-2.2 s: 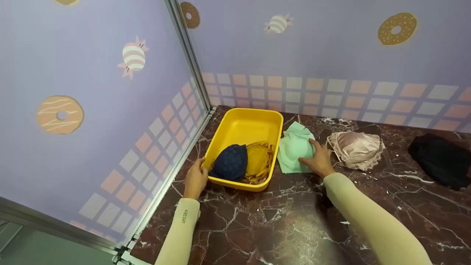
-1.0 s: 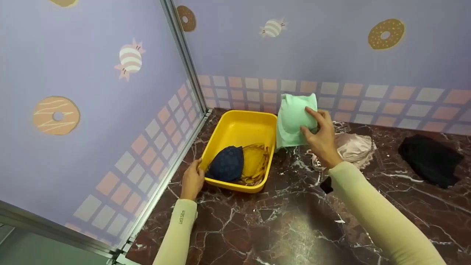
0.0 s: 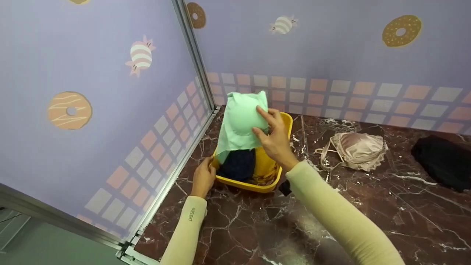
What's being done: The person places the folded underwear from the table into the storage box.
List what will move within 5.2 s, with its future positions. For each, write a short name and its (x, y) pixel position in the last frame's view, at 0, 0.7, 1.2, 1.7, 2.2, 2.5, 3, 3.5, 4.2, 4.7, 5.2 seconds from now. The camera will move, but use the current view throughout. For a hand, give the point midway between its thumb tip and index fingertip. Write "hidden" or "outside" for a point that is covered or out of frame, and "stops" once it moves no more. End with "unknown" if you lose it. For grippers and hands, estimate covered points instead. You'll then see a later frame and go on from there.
mint green bra: (243, 122) (239, 150) stops
pale pink satin bra: (359, 150) (359, 150) (359, 150) (359, 150) (359, 150) (359, 149) (358, 148) (355, 147) (349, 139) (336, 122) (310, 107)
right hand: (253, 116) (249, 144) (277, 136) (317, 140) (361, 146) (367, 145) (359, 141) (361, 142) (361, 134) (349, 118) (322, 105)

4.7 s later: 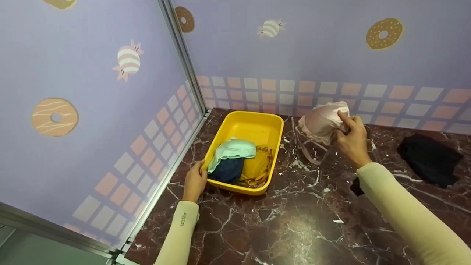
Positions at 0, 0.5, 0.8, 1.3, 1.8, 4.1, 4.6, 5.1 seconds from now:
pale pink satin bra: (322, 123) (296, 108) (278, 109) (252, 139) (253, 150) (265, 152) stops
black bra: (430, 158) (430, 158) (430, 158) (430, 158) (430, 158) (430, 158) (422, 173) (409, 165)
right hand: (336, 118) (309, 107) (291, 109) (262, 132) (265, 147) (416, 180) (417, 163) (404, 162)

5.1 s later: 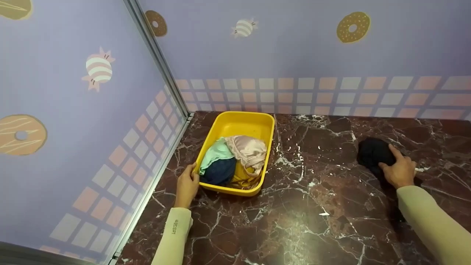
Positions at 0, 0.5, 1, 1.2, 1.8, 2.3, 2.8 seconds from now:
black bra: (378, 156) (369, 150) (341, 141) (320, 137) (256, 112) (242, 110) hidden
right hand: (382, 150) (379, 143) (355, 124) (338, 117) (279, 93) (258, 97) unknown

